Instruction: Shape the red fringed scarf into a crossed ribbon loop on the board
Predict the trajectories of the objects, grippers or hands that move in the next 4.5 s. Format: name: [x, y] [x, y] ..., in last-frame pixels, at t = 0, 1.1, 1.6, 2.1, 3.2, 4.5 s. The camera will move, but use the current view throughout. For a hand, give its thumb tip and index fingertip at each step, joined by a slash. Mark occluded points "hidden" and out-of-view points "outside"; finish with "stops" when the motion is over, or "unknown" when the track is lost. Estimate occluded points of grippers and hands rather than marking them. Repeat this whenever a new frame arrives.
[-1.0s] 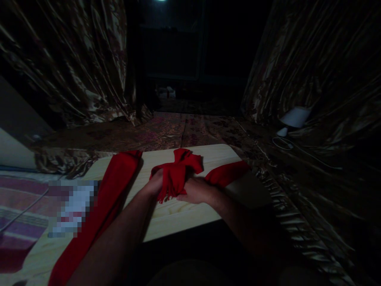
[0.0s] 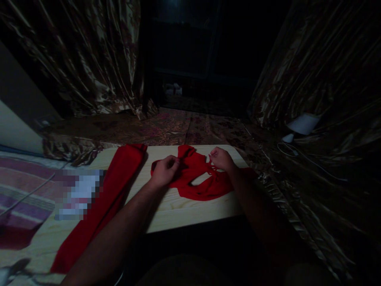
red fringed scarf: [190, 172] [186, 169] [189, 170] [189, 166] [187, 165] [184, 168]
left hand: [180, 162]/[179, 162] [166, 145]/[161, 138] [187, 172]/[188, 165] [185, 166]/[185, 159] [191, 174]/[187, 179] [186, 180]/[187, 183]
right hand: [210, 155]/[210, 156] [208, 146]/[209, 140] [191, 181]/[185, 164] [195, 164]/[194, 162] [195, 181]/[192, 162] [189, 191]/[185, 186]

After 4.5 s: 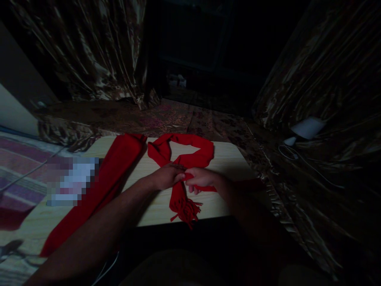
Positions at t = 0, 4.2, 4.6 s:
right hand: [188, 186]/[184, 182] [197, 155]/[203, 164] [177, 169]/[186, 164]

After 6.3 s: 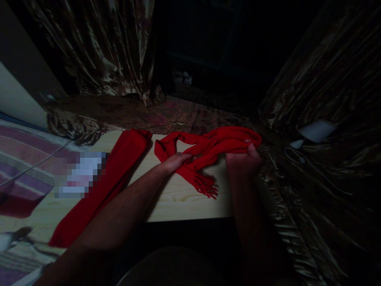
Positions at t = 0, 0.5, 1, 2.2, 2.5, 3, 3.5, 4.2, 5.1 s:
red fringed scarf: [196, 157] [194, 169] [195, 171] [197, 165] [197, 169] [195, 166] [195, 164] [196, 168] [198, 171]
left hand: [192, 155]/[196, 159] [195, 176]/[200, 167] [196, 174]/[200, 162] [182, 170]/[188, 156] [183, 193]/[196, 189] [195, 174]/[196, 171] [189, 200]/[195, 177] [185, 188]/[192, 165] [170, 186]/[188, 168]
right hand: [248, 141]/[246, 140] [221, 189]/[217, 193] [210, 202]/[207, 199] [211, 163]/[205, 159] [209, 200]/[197, 203] [188, 186]/[194, 182] [191, 195]/[189, 167] [199, 188]/[195, 191] [231, 196]/[225, 190]

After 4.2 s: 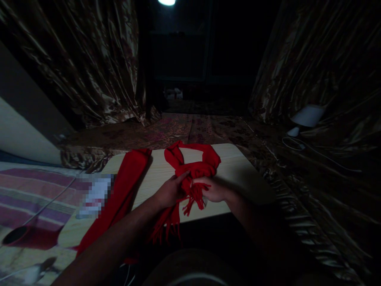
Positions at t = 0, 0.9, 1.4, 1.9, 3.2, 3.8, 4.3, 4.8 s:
left hand: [186, 193]/[189, 171] [172, 194]/[185, 174] [173, 164]/[176, 159] [177, 167]/[172, 167] [171, 196]/[177, 190] [173, 189]/[179, 169] [184, 171]/[180, 164] [179, 172]/[178, 169]
right hand: [196, 190]/[192, 193] [228, 193]/[223, 189] [212, 159]/[209, 158] [211, 159]/[205, 152] [219, 186]/[207, 186] [202, 183]/[200, 175] [195, 169]/[197, 159] [202, 171]/[200, 164]

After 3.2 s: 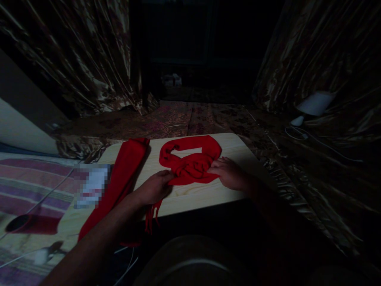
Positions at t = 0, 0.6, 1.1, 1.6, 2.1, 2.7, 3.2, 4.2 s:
left hand: [170, 186]/[176, 180] [172, 179]/[178, 159] [184, 161]/[179, 154] [178, 162]/[177, 159] [181, 166]/[183, 153] [185, 171]/[184, 171] [187, 170]/[185, 157] [168, 143]/[161, 139]
right hand: [220, 176]/[207, 176] [201, 173]/[200, 165] [194, 159]/[196, 149] [202, 161]/[200, 155] [199, 162]/[191, 162] [194, 167]/[193, 171] [191, 168]/[193, 159] [207, 138]/[208, 141]

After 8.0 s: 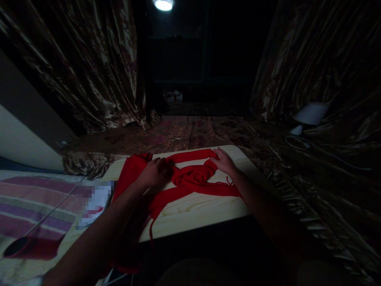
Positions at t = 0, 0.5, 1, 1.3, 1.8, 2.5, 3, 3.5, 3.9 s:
left hand: [168, 169]/[165, 158] [185, 207]/[180, 188] [191, 208]/[184, 188] [191, 209]/[184, 188] [193, 207]/[189, 186] [170, 186]/[167, 184] [163, 197]/[164, 193] [152, 201]/[158, 198] [158, 171]/[161, 161]
right hand: [210, 157]/[212, 150] [207, 192]/[205, 188] [203, 199]/[201, 189] [202, 198]/[201, 189] [206, 193]/[207, 186] [188, 193]/[182, 186] [191, 191]/[185, 185] [195, 189]/[188, 186] [191, 186]/[188, 187]

